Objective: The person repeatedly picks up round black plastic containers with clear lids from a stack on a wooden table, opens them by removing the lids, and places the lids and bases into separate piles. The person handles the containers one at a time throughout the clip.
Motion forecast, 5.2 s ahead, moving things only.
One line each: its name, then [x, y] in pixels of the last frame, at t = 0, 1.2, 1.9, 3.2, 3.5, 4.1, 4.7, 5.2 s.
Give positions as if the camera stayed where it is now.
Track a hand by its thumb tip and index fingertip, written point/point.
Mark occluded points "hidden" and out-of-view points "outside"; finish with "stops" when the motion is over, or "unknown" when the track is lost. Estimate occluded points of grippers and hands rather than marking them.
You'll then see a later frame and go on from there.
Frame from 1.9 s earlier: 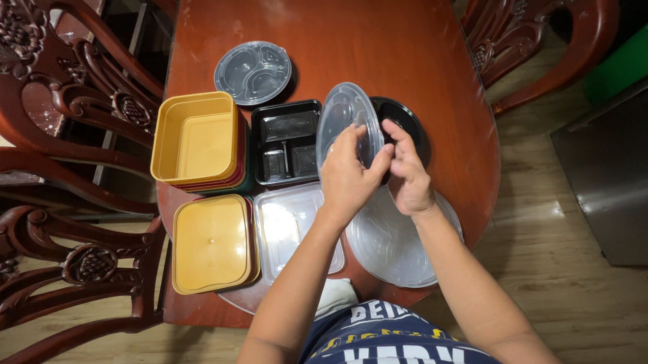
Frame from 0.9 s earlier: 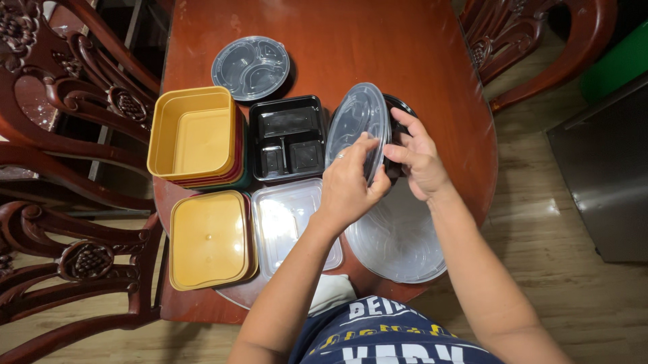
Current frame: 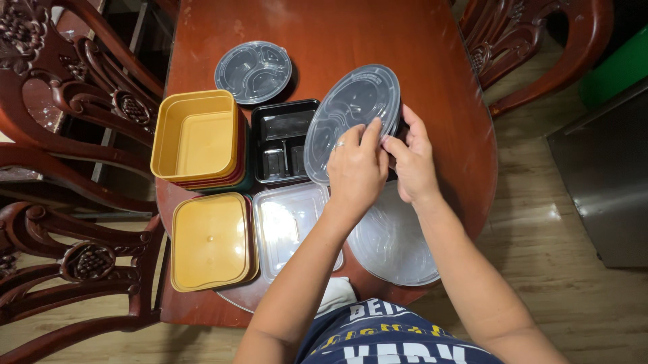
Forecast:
clear round plastic lid: [351, 124] [355, 134] [344, 136] [342, 137] [341, 135] [353, 93] [335, 179] [409, 232]
round black divided container base: [364, 136] [364, 141] [359, 141] [364, 145] [367, 147] [375, 146] [444, 101] [423, 113]
left hand: [379, 147]/[376, 117] [383, 166]/[395, 137] [384, 156]/[386, 124] [369, 154]/[382, 125] [362, 150]/[376, 120] [336, 126]/[348, 92] [295, 171]/[281, 152] [369, 212]/[364, 194]
right hand: [387, 138]/[396, 105] [403, 143]/[408, 114] [396, 140]/[402, 118] [397, 135]/[400, 116] [399, 135]/[401, 115] [411, 135]/[412, 114] [516, 113]/[516, 88] [495, 121]/[492, 98]

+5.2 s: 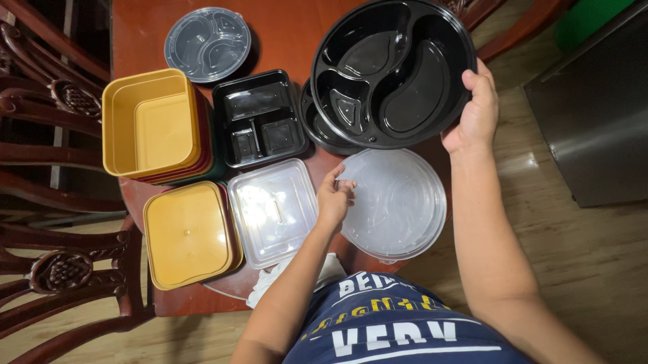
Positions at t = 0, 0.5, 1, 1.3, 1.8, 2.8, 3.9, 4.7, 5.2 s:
round black divided container base: [392, 75] [389, 78] [369, 81] [358, 89] [347, 91] [350, 103] stops
round black container with clear lid on: [208, 44] [208, 44] [208, 44] [208, 44] [208, 44] [208, 44] [208, 44] [206, 38] [210, 30]
left hand: [349, 186]/[343, 167] [348, 189]/[334, 181] [320, 124]/[314, 114] [300, 106]/[294, 87] [302, 80]/[288, 68] [307, 115]/[295, 102] [246, 69]/[226, 61] [207, 59]/[186, 72] [208, 62]/[183, 63]
right hand: [470, 76]/[464, 50] [463, 79]/[458, 55] [433, 90]/[433, 68] [419, 82]/[425, 61] [404, 80]/[404, 67] [400, 105]/[404, 89] [324, 68]/[331, 48] [243, 39]/[259, 36] [251, 46]/[250, 42]

